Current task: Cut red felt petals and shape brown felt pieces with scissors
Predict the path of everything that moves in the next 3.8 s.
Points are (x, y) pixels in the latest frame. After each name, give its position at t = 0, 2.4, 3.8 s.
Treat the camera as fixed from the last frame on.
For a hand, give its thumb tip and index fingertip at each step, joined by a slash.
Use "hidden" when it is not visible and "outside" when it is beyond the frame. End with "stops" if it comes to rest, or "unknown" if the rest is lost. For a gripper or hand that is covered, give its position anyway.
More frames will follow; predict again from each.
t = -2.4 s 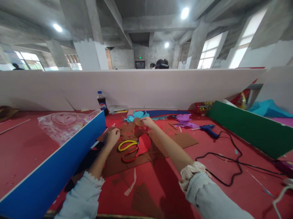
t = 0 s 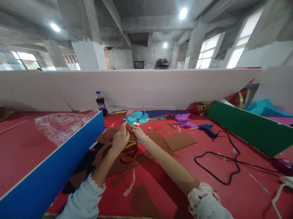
brown felt cutout: (129, 130) (127, 131) (123, 132)
left hand: (127, 133)/(127, 122) (128, 132)/(127, 130) (106, 139)/(103, 135)
right hand: (129, 131)/(129, 129) (132, 128)/(130, 127) (137, 127)/(136, 124)

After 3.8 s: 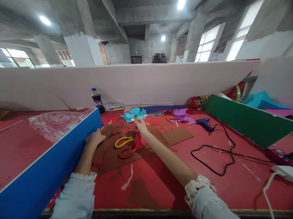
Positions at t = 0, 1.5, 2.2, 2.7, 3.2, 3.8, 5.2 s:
yellow-handled scissors: (126, 142) (126, 142) (126, 142) (126, 142) (120, 145) (121, 145) (156, 129)
red-handled scissors: (128, 151) (128, 151) (128, 151) (128, 151) (127, 151) (125, 152) (155, 133)
brown felt cutout: (120, 129) (118, 126) (107, 128) (103, 128) (100, 128) (102, 129) (106, 129)
left hand: (103, 136)/(100, 133) (115, 125)/(114, 123) (102, 125)/(101, 123) (98, 124)/(97, 122) (95, 123)/(95, 122) (98, 124)/(97, 122) (104, 125)/(103, 123)
right hand: (134, 123)/(133, 121) (125, 129)/(125, 130) (134, 128)/(132, 127) (122, 141)/(121, 136) (127, 145)/(123, 141) (128, 152)/(125, 144) (133, 129)/(129, 130)

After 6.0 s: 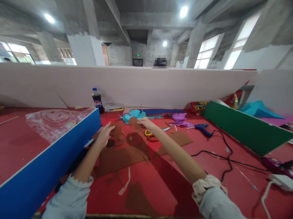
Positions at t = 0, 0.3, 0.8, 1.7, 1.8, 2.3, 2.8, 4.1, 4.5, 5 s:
rounded brown felt piece: (134, 123) (127, 129) (126, 134) (126, 133) (126, 133) (126, 134) (127, 137) (129, 140) stops
left hand: (115, 127)/(115, 124) (121, 128)/(122, 126) (125, 130)/(125, 128) (124, 129)/(125, 129) (124, 129)/(125, 128) (124, 130)/(123, 127) (124, 131)/(124, 131) (126, 131)/(126, 133) (125, 129)/(126, 130) (126, 130)/(126, 134)
right hand: (137, 122)/(140, 124) (133, 129)/(136, 131) (132, 135)/(133, 133) (131, 130)/(130, 132) (131, 130)/(130, 132) (129, 133)/(129, 132) (129, 134)/(129, 135) stops

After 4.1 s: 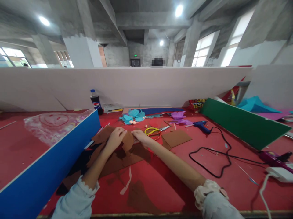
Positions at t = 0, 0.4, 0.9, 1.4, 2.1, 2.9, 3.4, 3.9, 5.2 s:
rounded brown felt piece: (128, 140) (126, 140) (127, 140) (128, 141) (128, 141) (126, 139) (126, 139) (126, 139) (127, 133)
left hand: (126, 131)/(125, 134) (124, 129)/(126, 130) (126, 130)/(126, 134) (126, 132)/(123, 138) (125, 131)/(124, 135) (122, 130)/(122, 134) (121, 129)/(121, 133) (122, 129)/(121, 133) (118, 128)/(122, 129)
right hand: (131, 133)/(130, 136) (130, 134)/(129, 136) (130, 134)/(129, 136) (130, 134)/(130, 137) (129, 133)/(125, 135) (128, 134)/(123, 136) (128, 134)/(122, 135) (128, 135)/(124, 135) (130, 134)/(127, 132)

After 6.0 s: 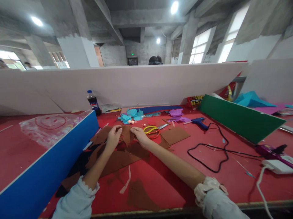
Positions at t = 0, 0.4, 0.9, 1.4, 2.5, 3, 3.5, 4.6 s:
rounded brown felt piece: (127, 133) (127, 132) (127, 133) (127, 133) (125, 135) (126, 138) (128, 140) (134, 141)
left hand: (122, 129)/(122, 128) (122, 130)/(122, 132) (123, 130)/(121, 129) (122, 130)/(123, 133) (120, 129)/(120, 129) (122, 131)/(123, 131) (124, 131)/(123, 132) (133, 136)/(133, 138)
right hand: (130, 130)/(131, 133) (132, 128)/(130, 130) (132, 128)/(130, 131) (131, 129)/(130, 130) (131, 130)/(130, 130) (131, 131)/(126, 132) (134, 132)/(130, 133) (140, 127)/(135, 131)

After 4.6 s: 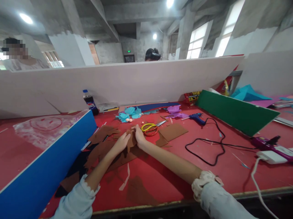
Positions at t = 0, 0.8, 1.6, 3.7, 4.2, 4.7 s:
rounded brown felt piece: (132, 139) (133, 139) (133, 143) (135, 145) (136, 146) (134, 148)
left hand: (131, 134)/(132, 136) (131, 133)/(137, 138) (132, 134)/(138, 136) unknown
right hand: (137, 125)/(133, 129) (135, 121)/(129, 127) (139, 120)/(131, 128) (135, 135)/(131, 136) stops

